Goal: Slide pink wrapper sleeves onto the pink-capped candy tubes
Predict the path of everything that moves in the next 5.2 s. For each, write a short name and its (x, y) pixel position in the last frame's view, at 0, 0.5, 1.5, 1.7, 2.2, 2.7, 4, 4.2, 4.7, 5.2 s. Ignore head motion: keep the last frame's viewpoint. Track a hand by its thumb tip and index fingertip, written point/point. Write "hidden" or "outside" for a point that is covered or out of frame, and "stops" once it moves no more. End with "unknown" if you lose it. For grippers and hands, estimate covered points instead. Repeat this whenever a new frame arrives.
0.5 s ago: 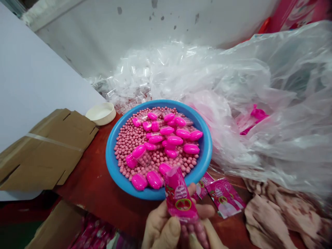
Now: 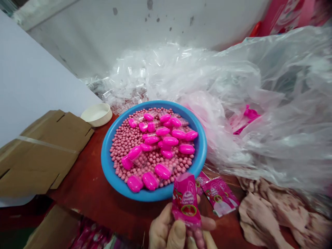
pink printed wrapper sleeve: hidden (210, 218) (209, 201) (215, 196) (247, 212) (243, 218) (242, 211) (234, 211) (236, 215) (229, 200)
pink-capped clear candy tube: hidden (197, 241) (200, 227) (207, 220) (221, 225) (219, 235) (220, 231) (217, 232) (218, 233) (212, 219)

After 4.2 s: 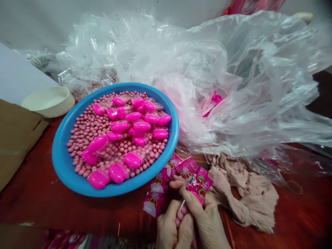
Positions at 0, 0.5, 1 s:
pink printed wrapper sleeve: (200, 185) (201, 189) (196, 177)
pink-capped clear candy tube: (185, 207) (186, 207) (182, 197)
left hand: (191, 207)/(190, 222) (189, 206)/(194, 201) (184, 198)/(184, 188)
right hand: (179, 186)/(175, 184) (179, 191)/(173, 188) (187, 191)/(178, 185)

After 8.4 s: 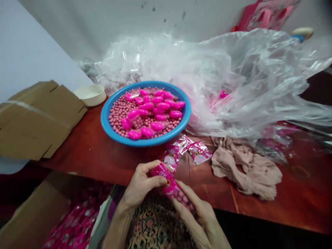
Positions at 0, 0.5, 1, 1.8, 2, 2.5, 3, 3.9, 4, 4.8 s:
pink printed wrapper sleeve: (164, 178) (138, 189) (163, 183) (176, 184) (172, 182) (162, 172) (171, 175) (169, 178) (167, 178) (162, 173)
pink-capped clear candy tube: (179, 196) (183, 204) (201, 169) stops
left hand: (169, 177)/(167, 176) (143, 179)/(144, 182) (163, 176)/(168, 174) (171, 175)/(178, 169) (169, 173)/(175, 167) (158, 167)/(162, 165) (170, 170)/(174, 167) (166, 172)/(171, 169) (164, 171)/(169, 170) (157, 166)/(162, 161)
right hand: (178, 203)/(176, 182) (181, 217)/(176, 195) (199, 185)/(200, 173) (188, 187)/(183, 180) (187, 187)/(181, 177) (192, 181)/(193, 175) (186, 178)/(181, 171) (185, 186)/(180, 172) (186, 187)/(181, 171) (171, 184)/(170, 188)

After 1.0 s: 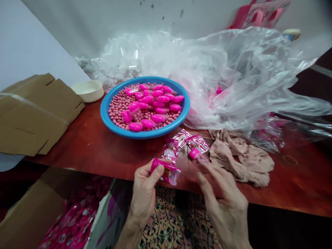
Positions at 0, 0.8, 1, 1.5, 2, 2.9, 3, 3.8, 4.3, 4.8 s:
pink printed wrapper sleeve: (165, 170) (176, 171) (173, 169) (163, 161) (172, 163) (170, 166) (168, 166) (163, 161) (164, 166) (168, 167)
left hand: (165, 163)/(169, 161) (172, 163)/(178, 157) (170, 162)/(176, 156) (159, 156)/(163, 155) (171, 159)/(175, 156) (166, 162)/(171, 158) (165, 160)/(169, 159) (158, 155)/(163, 150) (157, 156)/(164, 153) (162, 157)/(169, 154)
right hand: (199, 171)/(199, 161) (188, 174)/(184, 168) (187, 174)/(182, 165) (192, 169)/(192, 162) (186, 166)/(181, 159) (186, 173)/(181, 159) (186, 175)/(182, 158) (171, 172)/(171, 175) (176, 174)/(177, 183) (179, 169)/(176, 164)

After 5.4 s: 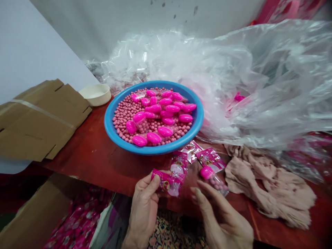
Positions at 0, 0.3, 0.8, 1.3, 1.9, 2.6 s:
pink printed wrapper sleeve: (166, 183) (171, 188) (165, 180) (175, 185) (166, 179) (167, 179)
pink-capped clear candy tube: (214, 181) (214, 181) (214, 181) (214, 181) (214, 181) (194, 197)
left hand: (162, 174)/(167, 171) (169, 180)/(174, 175) (158, 173)/(163, 168) (166, 176)/(174, 173) (164, 170)/(164, 167) (169, 174)/(171, 169)
right hand: (197, 194)/(197, 184) (188, 195)/(180, 188) (200, 196)/(196, 186) (181, 198)/(181, 201) (214, 190)/(218, 184) (194, 200)/(197, 186)

